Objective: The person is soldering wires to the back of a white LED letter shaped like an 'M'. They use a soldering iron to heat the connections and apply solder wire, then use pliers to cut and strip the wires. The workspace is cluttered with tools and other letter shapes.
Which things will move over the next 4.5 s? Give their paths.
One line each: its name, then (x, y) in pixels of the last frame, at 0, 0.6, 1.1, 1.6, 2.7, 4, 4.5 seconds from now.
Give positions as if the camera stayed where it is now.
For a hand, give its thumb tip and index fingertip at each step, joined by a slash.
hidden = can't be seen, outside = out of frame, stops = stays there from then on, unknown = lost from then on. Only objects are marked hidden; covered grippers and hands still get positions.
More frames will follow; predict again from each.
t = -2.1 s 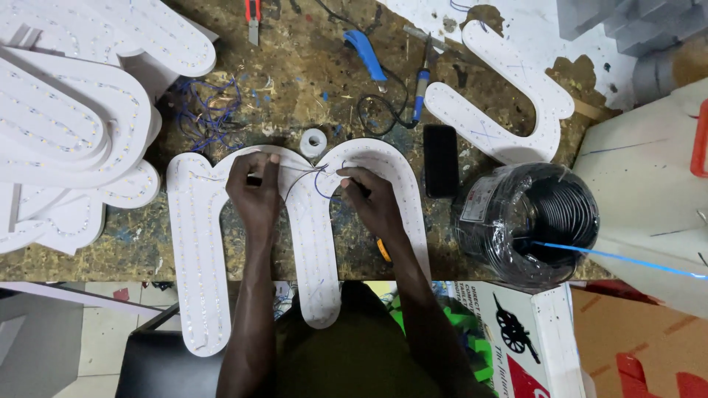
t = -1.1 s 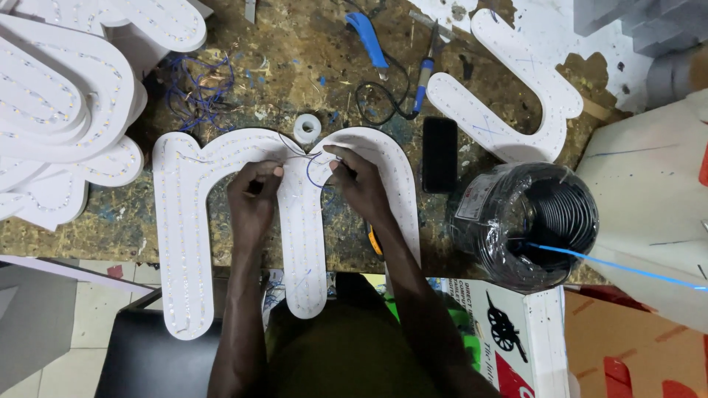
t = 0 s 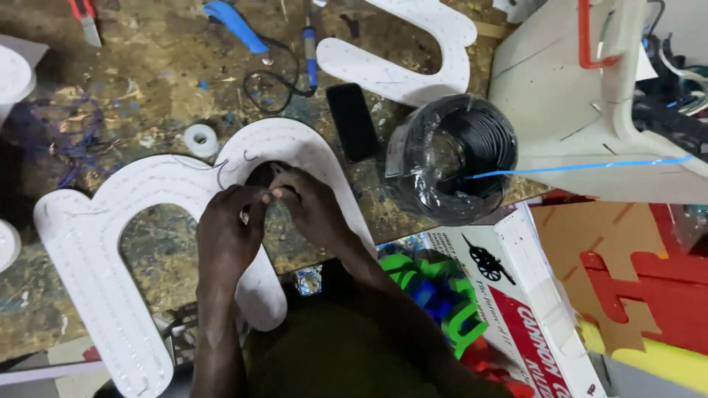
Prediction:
orange-handled pliers: (305, 218) (305, 218) (305, 218) (305, 218) (305, 218) (298, 199) (350, 172)
short thin dark wire: (269, 196) (305, 190) (283, 211) (275, 198) (264, 174) (248, 187) (311, 171)
left hand: (266, 193)/(268, 195) (306, 196)/(308, 191) (281, 212)/(287, 229) (267, 205)/(277, 204) (255, 178)/(257, 171) (234, 180)/(237, 179) (304, 164)/(306, 164)
right hand: (275, 188)/(272, 181) (312, 188)/(309, 182) (287, 207)/(282, 206) (283, 190)/(277, 191) (319, 97)/(309, 76) (288, 214)/(285, 178) (327, 178)/(314, 158)

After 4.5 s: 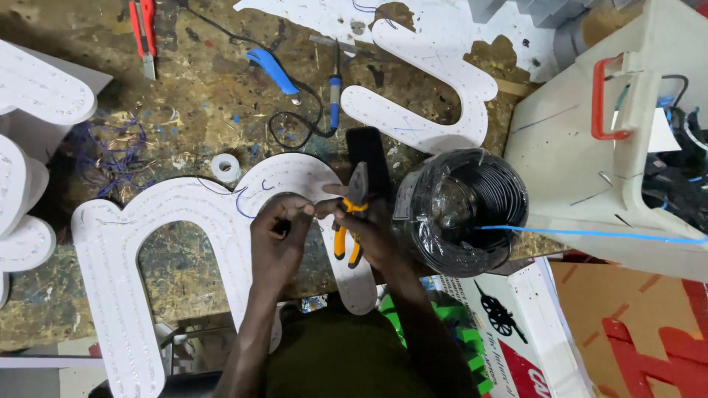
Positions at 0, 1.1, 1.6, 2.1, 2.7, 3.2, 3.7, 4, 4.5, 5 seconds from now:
orange-handled pliers: (353, 212) (388, 185) (329, 220) (306, 224) (309, 232) (311, 231) (382, 191) (311, 215) (291, 233) (291, 239)
short thin dark wire: (317, 207) (289, 214) (263, 222) (285, 223) (286, 235) (279, 234) (255, 213) (262, 208) (241, 210) (208, 186)
left hand: (309, 201)/(311, 202) (277, 210)/(281, 213) (250, 220)/(255, 222) (278, 224)/(274, 222) (287, 235)/(291, 233) (275, 233)/(284, 232) (253, 229)/(262, 223) (261, 218)/(262, 214) (238, 217)/(240, 214) (207, 195)/(206, 193)
right hand: (332, 214)/(324, 193) (371, 181)/(376, 169) (324, 223)/(304, 219) (287, 243)/(274, 220) (288, 249)/(296, 247) (292, 249)/(285, 230) (358, 177)/(377, 175) (294, 235)/(297, 211) (280, 252)/(291, 206) (345, 128)/(336, 107)

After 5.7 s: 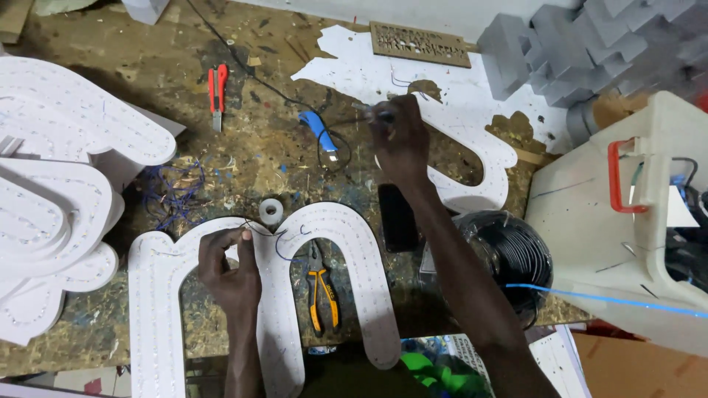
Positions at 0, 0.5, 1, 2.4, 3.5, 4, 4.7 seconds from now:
blue and grey soldering iron: (374, 116) (364, 192) (356, 189) (350, 186) (363, 180) (361, 179) (360, 174)
short thin dark wire: (248, 224) (261, 230) (258, 230) (258, 227) stops
left hand: (245, 230)/(242, 233) (299, 241)/(299, 241) (302, 244)/(302, 243) (300, 239)/(299, 241) (307, 234)/(308, 235) stops
right hand: (366, 114)/(375, 112) (376, 163)/(379, 176) (367, 169)/(367, 181) (362, 170)/(363, 178) (376, 162)/(374, 169) (373, 166)/(370, 169) (371, 168)/(370, 172)

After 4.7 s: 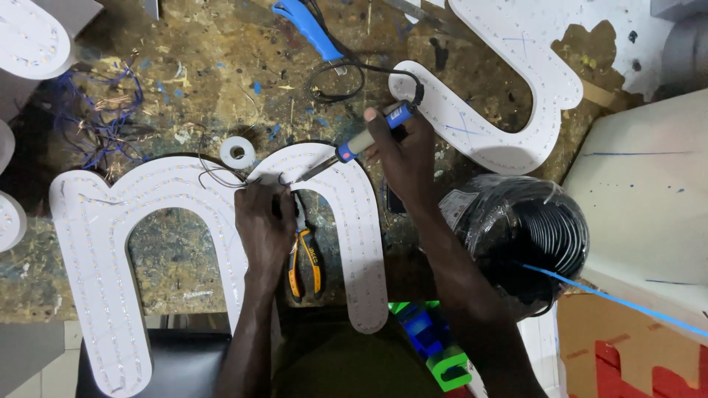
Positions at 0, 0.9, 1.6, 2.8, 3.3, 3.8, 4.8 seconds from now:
blue and grey soldering iron: (353, 147) (337, 152) (334, 152) (347, 150) (350, 149) (345, 150) (343, 149)
short thin dark wire: (221, 180) (210, 172) (211, 173) (211, 169) (212, 176) stops
right hand: (375, 115)/(374, 118) (360, 127)/(357, 136) (355, 130)/(356, 133) (365, 117)/(364, 121) (367, 117)/(372, 112) (358, 121)/(364, 130) (357, 118)/(362, 132)

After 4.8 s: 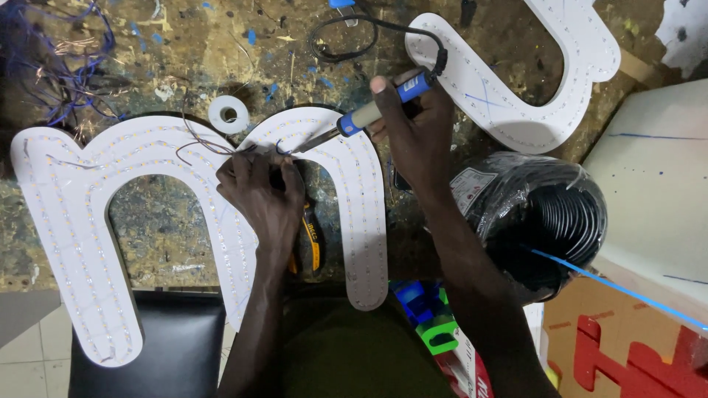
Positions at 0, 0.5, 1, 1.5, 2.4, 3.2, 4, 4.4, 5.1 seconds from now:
blue and grey soldering iron: (356, 121) (358, 117) (354, 118) (358, 115) (406, 96) (416, 8) stops
short thin dark wire: (204, 142) (204, 142) (205, 142) (206, 144) (207, 146) (208, 149) (211, 142) (206, 144) (217, 150)
left hand: (289, 162)/(280, 162) (286, 162)/(283, 160) (283, 164)/(279, 149) (282, 165)/(281, 149) (282, 166)/(277, 165) (286, 171)/(274, 167) (289, 166)/(277, 158) (291, 167)/(279, 159) (252, 183)/(237, 159)
right hand: (376, 85)/(379, 101) (382, 82)/(387, 100) (375, 85)/(378, 92) (382, 77)/(388, 61) (454, 44)/(439, 66) (401, 28)/(412, 22) (322, 175)/(308, 165) (316, 190)/(308, 186) (308, 203)/(297, 190)

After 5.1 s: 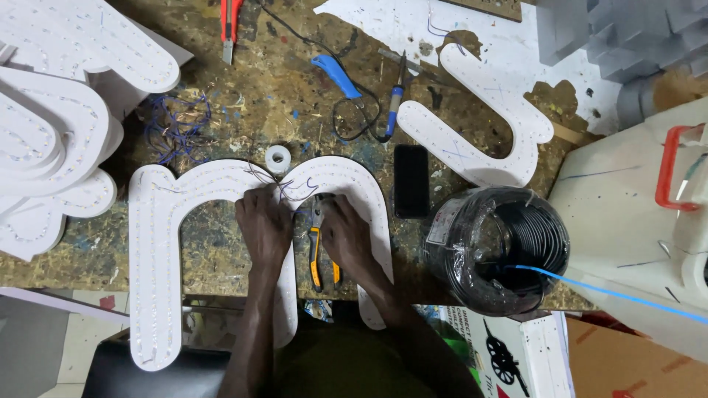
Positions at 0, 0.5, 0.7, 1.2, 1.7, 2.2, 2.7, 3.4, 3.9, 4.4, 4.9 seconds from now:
short thin dark wire: (263, 180) (269, 183) (273, 183) (288, 187) (293, 179) (305, 178) (311, 175) (311, 174) (306, 182) stops
left hand: (285, 205)/(276, 188) (283, 202)/(289, 192) (288, 201)/(295, 192) (295, 210)/(291, 204) (291, 194)/(296, 190) (292, 187)/(299, 183) (304, 198)/(298, 191) (305, 196)/(302, 191) stops
right hand: (326, 218)/(318, 206) (305, 204)/(301, 202) (304, 202)/(302, 201) (305, 200)/(301, 199) (330, 183)/(329, 172) (311, 177)/(305, 160) (322, 170)/(321, 169) (322, 180)/(320, 174) (322, 179)/(317, 178) (325, 179)/(318, 178) (314, 182)/(313, 181)

